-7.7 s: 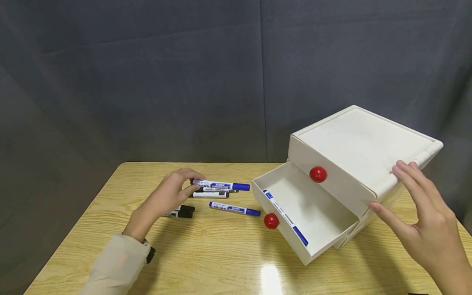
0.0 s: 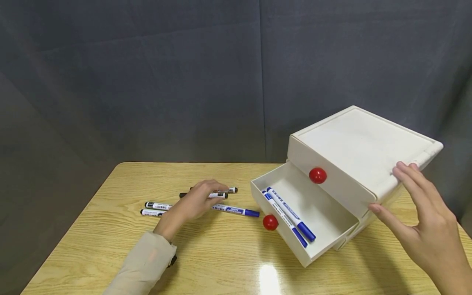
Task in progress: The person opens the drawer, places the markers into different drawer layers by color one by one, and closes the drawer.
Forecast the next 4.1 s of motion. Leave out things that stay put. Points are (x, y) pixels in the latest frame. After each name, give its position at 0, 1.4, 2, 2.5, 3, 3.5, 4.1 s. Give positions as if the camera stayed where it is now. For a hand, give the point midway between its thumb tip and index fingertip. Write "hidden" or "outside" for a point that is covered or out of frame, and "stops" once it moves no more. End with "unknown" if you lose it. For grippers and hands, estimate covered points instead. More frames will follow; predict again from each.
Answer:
blue-capped marker: (234, 210) (233, 209) (232, 210) (227, 202) (221, 193) (219, 181) hidden
left hand: (228, 192) (223, 208) (221, 204) (215, 199) (210, 191) (208, 182) unknown

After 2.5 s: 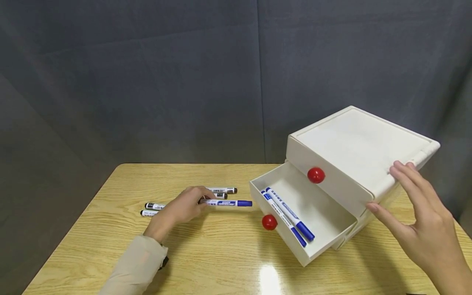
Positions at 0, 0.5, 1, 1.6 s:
blue-capped marker: (226, 202) (221, 193) (219, 181) hidden
left hand: (215, 199) (210, 192) (208, 182) unknown

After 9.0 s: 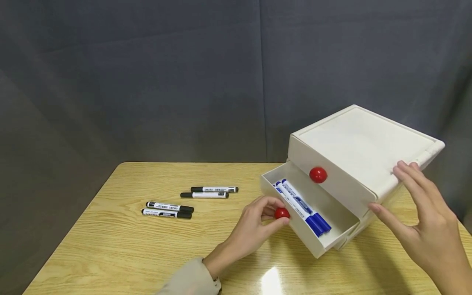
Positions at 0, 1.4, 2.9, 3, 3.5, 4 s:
white drawer with red knob: (310, 208) (322, 203) stops
white drawer with red knob: hidden (321, 225) (315, 220) (313, 220) (311, 221) (308, 224)
left hand: (285, 210) (313, 193) (305, 211) (303, 213) (295, 218) (288, 223)

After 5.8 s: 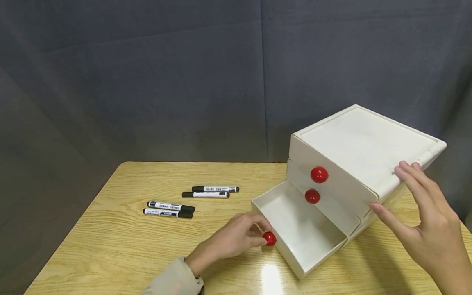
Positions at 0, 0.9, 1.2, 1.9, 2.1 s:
left hand: (269, 234) (247, 207) (241, 203) (226, 195) (222, 193)

